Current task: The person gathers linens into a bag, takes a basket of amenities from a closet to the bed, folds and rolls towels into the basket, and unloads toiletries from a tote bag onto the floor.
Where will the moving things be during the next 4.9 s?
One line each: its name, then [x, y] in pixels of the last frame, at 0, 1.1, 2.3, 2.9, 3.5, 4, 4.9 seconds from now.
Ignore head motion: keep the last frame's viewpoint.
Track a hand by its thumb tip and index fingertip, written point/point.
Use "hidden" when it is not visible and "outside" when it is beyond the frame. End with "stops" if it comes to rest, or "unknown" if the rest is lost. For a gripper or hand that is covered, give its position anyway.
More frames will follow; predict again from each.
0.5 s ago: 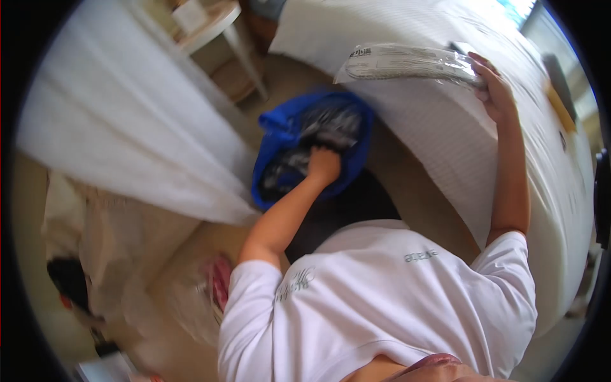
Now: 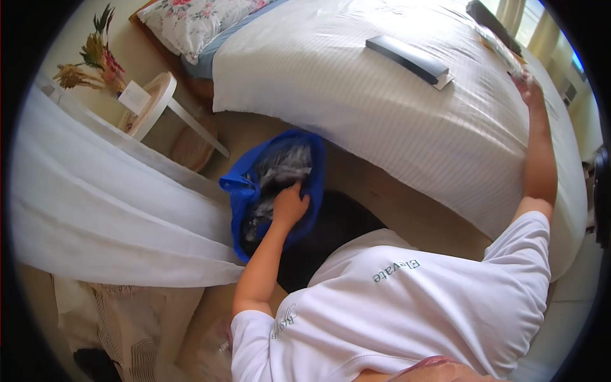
white slippers in clear wrapper: [499, 50] [482, 65] stops
blue tote bag: [277, 191] [265, 186] [278, 190] stops
wrapped stack of white round soaps: hidden hidden hidden [276, 214] [309, 247] [312, 241] [330, 222]
small white round soap: hidden hidden hidden hidden hidden [317, 229] [454, 94]
left hand: [305, 198]/[300, 189] [247, 203]/[249, 198] [257, 192]/[256, 190] [275, 228]/[269, 220] [319, 248]/[312, 248] [319, 237]/[316, 243] [324, 215]/[335, 210]
right hand: [522, 70]/[521, 68] [269, 188]/[260, 172] [298, 201]/[294, 184] [282, 195]/[279, 194] [317, 238]/[316, 236] [323, 227]/[320, 222] [352, 166]/[345, 162]

